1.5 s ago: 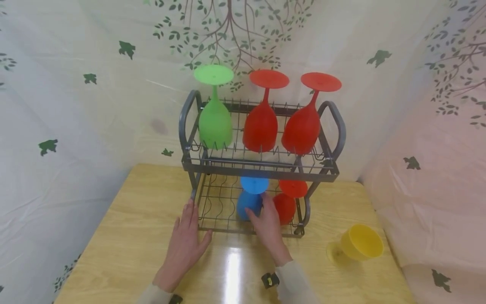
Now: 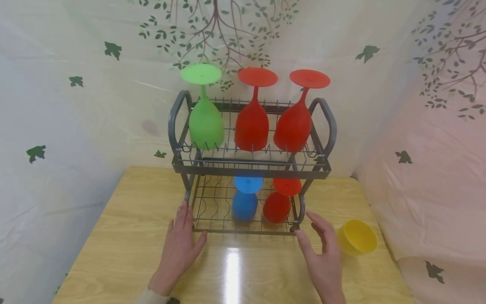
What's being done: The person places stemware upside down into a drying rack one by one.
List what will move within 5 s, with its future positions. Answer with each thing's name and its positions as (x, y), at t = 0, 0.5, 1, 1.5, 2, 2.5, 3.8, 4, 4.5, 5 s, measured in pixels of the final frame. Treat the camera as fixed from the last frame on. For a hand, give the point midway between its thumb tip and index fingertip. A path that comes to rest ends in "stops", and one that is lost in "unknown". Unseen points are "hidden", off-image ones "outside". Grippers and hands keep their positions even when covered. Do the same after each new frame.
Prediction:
yellow plastic wine glass: (353, 239) (353, 239) (353, 239) (353, 239) (352, 239) (352, 239) (303, 240) (292, 242) (274, 244) (260, 243)
right hand: (304, 223) (344, 229) (372, 231) (372, 234) (367, 239) (367, 241) (315, 238) (303, 239) (281, 242) (266, 242)

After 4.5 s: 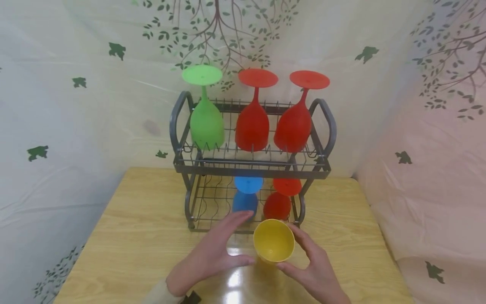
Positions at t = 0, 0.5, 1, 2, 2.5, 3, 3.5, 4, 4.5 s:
yellow plastic wine glass: (273, 242) (260, 241) (255, 241) (243, 237) (240, 237) (240, 231) (251, 225) (260, 224) (261, 223)
left hand: (256, 236) (255, 239) (252, 240) (227, 231) (216, 230) (210, 225) (223, 229) (232, 226) (235, 226)
right hand: (280, 241) (266, 241) (262, 239) (290, 237) (292, 238) (293, 244) (271, 243) (265, 234) (265, 227)

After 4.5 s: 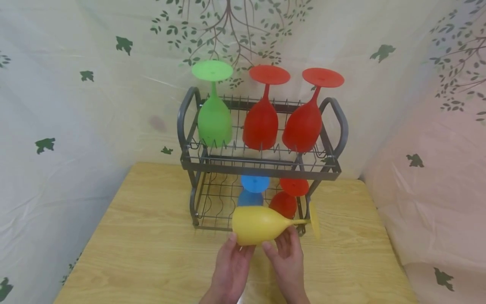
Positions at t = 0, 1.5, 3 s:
yellow plastic wine glass: (269, 225) (261, 224) (220, 202)
left hand: (242, 226) (195, 216) (193, 212)
right hand: (273, 228) (262, 228) (225, 205)

